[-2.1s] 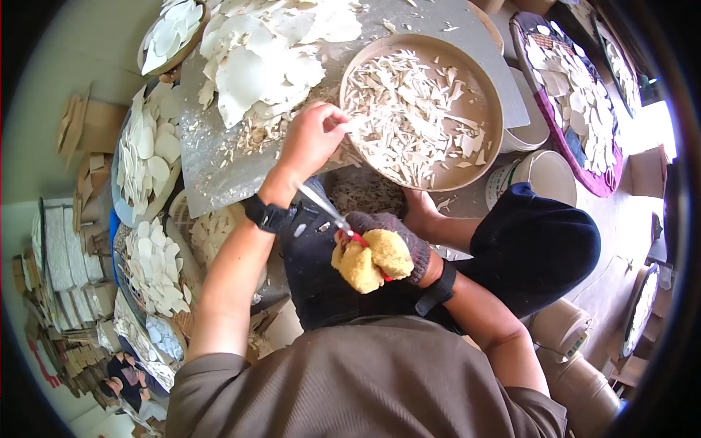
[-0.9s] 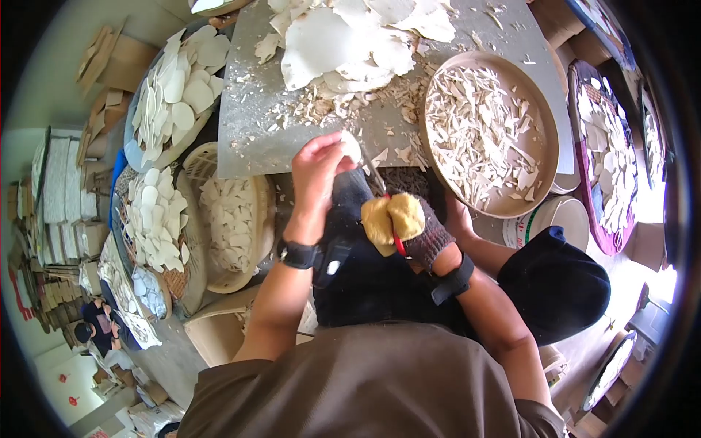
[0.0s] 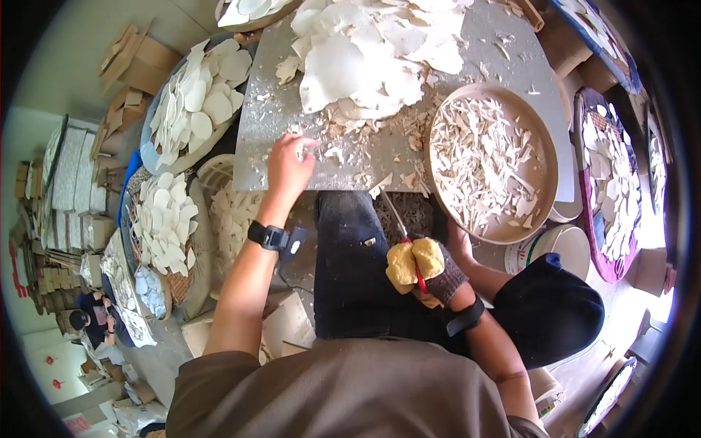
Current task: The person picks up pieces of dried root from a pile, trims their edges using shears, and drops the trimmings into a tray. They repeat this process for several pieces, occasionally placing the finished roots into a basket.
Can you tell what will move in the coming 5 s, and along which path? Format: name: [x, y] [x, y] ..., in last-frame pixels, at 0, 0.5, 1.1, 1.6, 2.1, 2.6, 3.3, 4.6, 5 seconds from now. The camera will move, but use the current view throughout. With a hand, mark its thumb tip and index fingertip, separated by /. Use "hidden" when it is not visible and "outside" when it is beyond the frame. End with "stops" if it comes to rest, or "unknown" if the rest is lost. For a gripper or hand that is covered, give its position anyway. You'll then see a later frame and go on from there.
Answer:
shears with yellow padded handles: [407, 243] [415, 241] [428, 229] [451, 221] [462, 229] [456, 239] [452, 237] [455, 236] [445, 233]
large white root slice: [331, 71] [338, 70] [343, 137] [391, 187] [397, 180] [403, 167] [403, 160] [407, 174] [377, 151]
left hand: [310, 151]/[313, 143] [327, 92]/[293, 73] [323, 161]/[313, 142] [386, 216]/[353, 174] [394, 211]/[363, 168] [397, 189]/[389, 144] [432, 179]/[425, 161] [433, 204]/[431, 183] [397, 187]/[391, 163]
right hand: [404, 269]/[405, 265] [410, 263]/[412, 255] [425, 250]/[419, 235] [462, 221]/[436, 219] [461, 240]/[441, 224] [443, 262]/[439, 240] [434, 268]/[440, 240] [448, 252]/[433, 237] [446, 250]/[440, 229]

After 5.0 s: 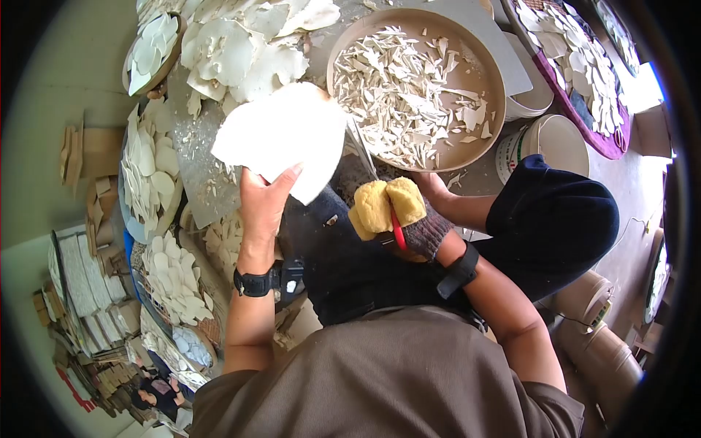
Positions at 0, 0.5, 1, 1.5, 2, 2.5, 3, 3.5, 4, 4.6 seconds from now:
shears with yellow padded handles: [379, 185] [372, 185] [367, 189] [360, 185] [359, 192] [331, 183] [341, 173] [383, 175] [385, 178] [367, 177]
large white root slice: [285, 138] [293, 153] [292, 152] [281, 145] [242, 144] [259, 148] [249, 124] [319, 158] [320, 155] [303, 162]
left hand: [300, 166]/[286, 145] [298, 174]/[262, 156] [287, 173]/[258, 143] [272, 163]/[253, 132] [230, 150]/[227, 138] [248, 148]/[247, 143] [231, 150]/[227, 140] [294, 193]/[287, 170] [310, 186]/[264, 167] [295, 187]/[264, 172]
right hand: [386, 203]/[374, 183] [372, 210]/[361, 190] [380, 181]/[361, 183] [379, 178]/[358, 182] [391, 171]/[362, 184] [345, 192]/[327, 194] [350, 192]/[336, 185] [403, 162]/[376, 175] [387, 190]/[373, 187] [370, 217]/[363, 192]

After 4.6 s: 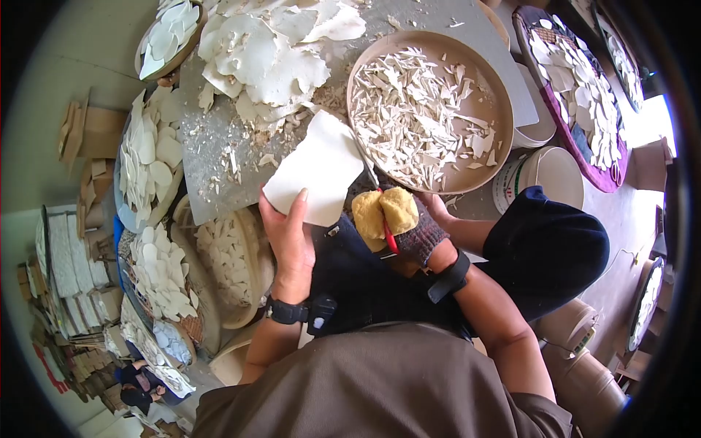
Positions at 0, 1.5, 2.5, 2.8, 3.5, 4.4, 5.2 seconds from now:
shears with yellow padded handles: [379, 193] [371, 196] [374, 209] [373, 209] [360, 218] [387, 206] [375, 217]
large white root slice: [317, 171] [303, 185] [295, 158] [305, 159] [270, 162] [277, 222] hidden
left hand: [307, 195]/[276, 176] [290, 204]/[271, 178] [284, 169]/[257, 140] [289, 169]/[266, 139] [260, 178]/[265, 178] [248, 210]/[255, 201] [212, 102]/[203, 94]
right hand: [378, 232]/[373, 207] [392, 204]/[373, 199] [381, 229]/[369, 217] [372, 241]/[366, 221] [383, 227]/[360, 214] [385, 229]/[385, 208] [371, 238]/[370, 219]

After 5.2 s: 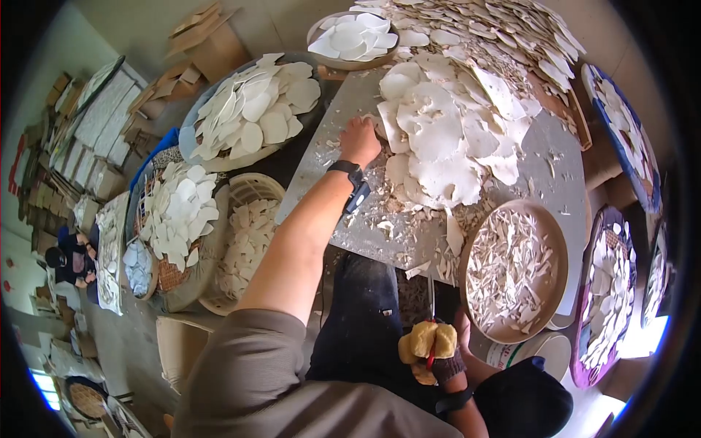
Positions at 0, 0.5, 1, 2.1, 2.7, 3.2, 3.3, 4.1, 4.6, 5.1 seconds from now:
shears with yellow padded handles: [432, 324] [427, 323] [440, 321] [432, 302] [433, 299] [432, 298] [435, 298] [438, 297] [437, 295] [414, 309]
small brown-edged root piece: [372, 123] [352, 155] [424, 284] [426, 264] [422, 263] [421, 250] [421, 249] [433, 252] [434, 261] [364, 248]
left hand: [370, 136]/[366, 121] [343, 159]/[347, 156] [418, 284]/[425, 260] [419, 266]/[417, 246] [417, 266]/[416, 250] [417, 251]/[417, 233] [417, 248]/[419, 230] [431, 249]/[429, 233] [433, 261]/[434, 244] [361, 241]/[363, 235]
right hand: [419, 338]/[425, 323] [415, 346]/[419, 330] [429, 336]/[425, 324] [420, 324]/[428, 311] [423, 322]/[427, 303] [411, 325]/[415, 308] [413, 327]/[416, 308] [419, 320]/[418, 307] [411, 320]/[414, 305] [404, 328]/[403, 320]

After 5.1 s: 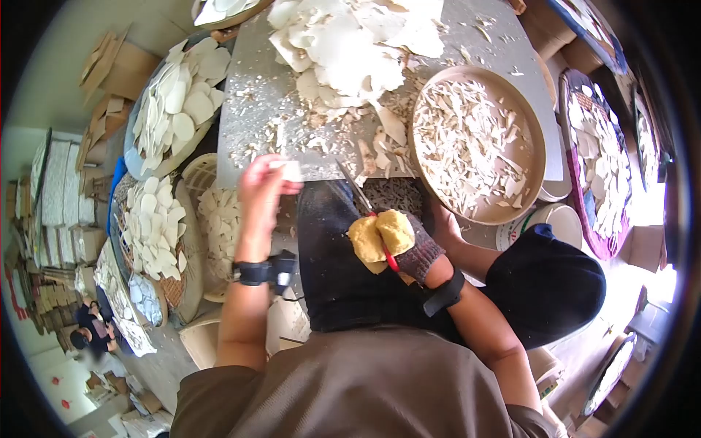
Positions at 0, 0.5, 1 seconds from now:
shears with yellow padded handles: [373, 216] [371, 228] [387, 230]
left hand: [285, 166]/[286, 159] outside unknown
right hand: [369, 240]/[366, 231] [367, 264]/[364, 244] [386, 259]/[382, 241]

